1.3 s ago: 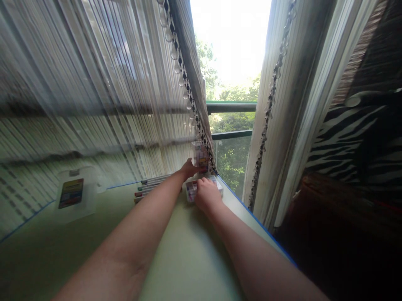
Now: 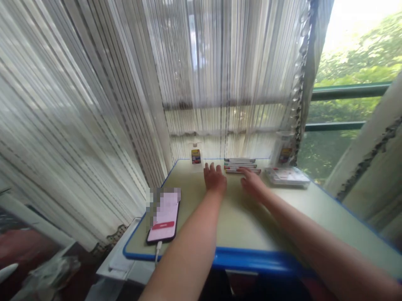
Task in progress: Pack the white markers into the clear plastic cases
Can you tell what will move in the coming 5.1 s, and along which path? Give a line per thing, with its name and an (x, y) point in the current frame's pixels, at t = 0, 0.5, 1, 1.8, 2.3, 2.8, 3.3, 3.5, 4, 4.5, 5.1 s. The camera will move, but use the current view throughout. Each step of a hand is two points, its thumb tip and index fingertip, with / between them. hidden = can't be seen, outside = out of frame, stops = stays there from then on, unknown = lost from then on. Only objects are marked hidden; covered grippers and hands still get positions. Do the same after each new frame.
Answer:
clear plastic case with colorful label: (196, 156) (196, 156) (196, 156) (196, 156) (214, 152) (236, 156) (230, 165) (227, 166) (221, 163) (219, 161) (223, 162)
white marker with yellow ends: (239, 172) (239, 172) (239, 172) (239, 172) (239, 172) (239, 172) (239, 172) (239, 172) (244, 171) (243, 169) (253, 174)
left hand: (222, 176)/(220, 167) (214, 170)/(212, 165) (211, 176)/(201, 165) (204, 170)/(191, 168) (218, 167)/(206, 162) (240, 177)/(231, 161) (229, 172)/(227, 161) (224, 170)/(224, 163) (221, 168)/(217, 159) (217, 167)/(212, 159) (223, 169)/(216, 160)
right hand: (245, 179)/(237, 170) (236, 188)/(228, 181) (234, 191)/(230, 190) (234, 189)/(231, 193) (236, 175)/(234, 169) (243, 168)/(248, 151) (247, 175)/(242, 161) (245, 180)/(239, 178) (244, 179)/(244, 168) (250, 175)/(246, 172) (244, 173)/(241, 168)

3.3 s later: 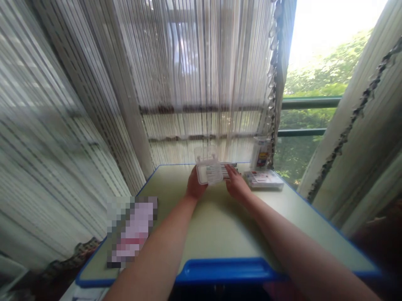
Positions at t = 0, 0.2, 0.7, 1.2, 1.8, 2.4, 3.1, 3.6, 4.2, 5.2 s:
clear plastic case with colorful label: (210, 171) (207, 172) (202, 169) (200, 167) (204, 169) (214, 173) (213, 172) (212, 172) stops
white marker with yellow ends: (221, 178) (221, 178) (222, 177) (220, 175) (219, 182) (225, 174) (216, 177) (208, 178) (200, 179) (211, 178)
left hand: (210, 178)/(208, 168) (205, 177)/(204, 170) (202, 175)/(198, 166) (199, 174)/(193, 166) (204, 176)/(197, 167) (211, 177)/(207, 169) (212, 178)/(205, 169) (210, 177)/(204, 167) stops
right hand: (228, 181)/(223, 167) (226, 186)/(221, 184) (226, 186)/(226, 174) (231, 181)/(228, 178) (222, 179)/(219, 175) (221, 174)/(225, 174) (221, 178)/(220, 176) (222, 181)/(216, 178) (219, 182)/(213, 179) (219, 179)/(215, 176)

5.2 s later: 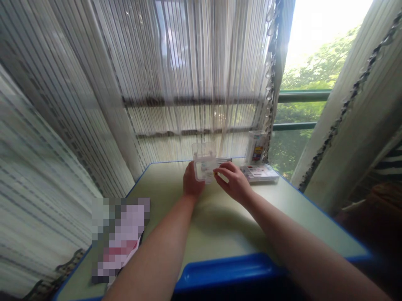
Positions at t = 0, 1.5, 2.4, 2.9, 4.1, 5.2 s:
white marker with red ends: hidden (222, 173) (226, 164) (227, 168) (221, 171) (216, 169)
left hand: (205, 172)/(199, 165) (202, 174)/(193, 163) (198, 176)/(190, 163) (197, 174)/(189, 162) (198, 173)/(191, 162) (198, 173)/(193, 160)
right hand: (216, 175)/(212, 172) (224, 179)/(223, 170) (227, 170)/(224, 165) (223, 168)/(224, 168) (225, 169)/(221, 155) (221, 175)/(224, 166)

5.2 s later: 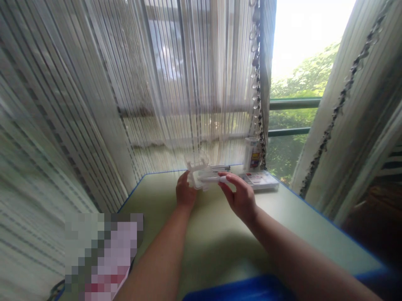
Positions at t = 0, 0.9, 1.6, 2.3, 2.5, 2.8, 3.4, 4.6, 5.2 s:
white marker with red ends: (215, 179) (207, 181) (207, 184) (207, 184) (207, 184) (207, 185) (205, 185) stops
left hand: (196, 183)/(190, 170) (199, 182)/(192, 170) (200, 182)/(195, 171) (201, 182)/(197, 171) (201, 182)/(197, 171) (200, 183)/(196, 172) (202, 182)/(198, 171) (201, 182)/(198, 173) (201, 182)/(200, 174)
right hand: (220, 185)/(222, 176) (215, 186)/(207, 183) (212, 187)/(209, 188) (211, 188)/(209, 188) (211, 188)/(211, 188) (212, 190)/(210, 187) (210, 189)/(209, 189) (227, 183)/(225, 176) (224, 186)/(225, 176)

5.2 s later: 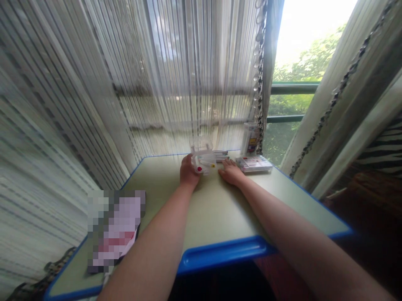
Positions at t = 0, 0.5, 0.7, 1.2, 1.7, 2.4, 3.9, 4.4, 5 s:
white marker with orange ends: (220, 162) (220, 162) (220, 162) (220, 162) (221, 163) (227, 144) hidden (208, 164) (207, 170)
right hand: (220, 169)/(222, 161) (219, 170)/(222, 162) (218, 168)/(222, 160) (218, 168)/(223, 160) (217, 170)/(221, 159) (227, 154)/(228, 154) unknown

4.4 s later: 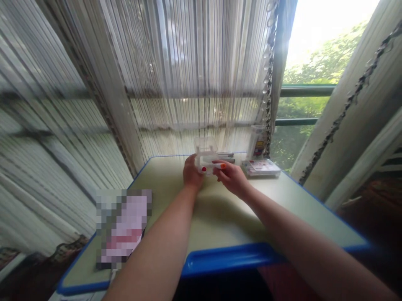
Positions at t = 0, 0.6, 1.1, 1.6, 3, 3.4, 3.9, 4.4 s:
clear plastic case with colorful label: (207, 161) (208, 162) (210, 162) (208, 162) (196, 159) (198, 158) stops
white marker with yellow ends: hidden hidden hidden (216, 168) (205, 163) (207, 163) stops
white marker with red ends: (203, 169) (204, 170) (206, 170) (204, 169) (195, 167) stops
white marker with orange ends: (215, 166) (214, 171) (213, 170) (212, 168) (201, 164) (203, 164) (202, 164) (205, 165)
bunch of white markers: (224, 156) (224, 156) (224, 156) (224, 156) (221, 159) (222, 160) (222, 176) (218, 182)
left hand: (203, 166)/(198, 155) (205, 166)/(199, 155) (205, 166)/(202, 157) (203, 166)/(201, 157) (192, 164)/(186, 154) (193, 165)/(187, 154) (193, 164)/(189, 154) (197, 165)/(194, 156)
right hand: (214, 170)/(212, 166) (213, 174)/(212, 171) (215, 174)/(209, 168) (223, 163)/(220, 164) (209, 156)/(212, 153) (208, 160)/(213, 156) (212, 174)/(216, 169) (221, 173)/(217, 172)

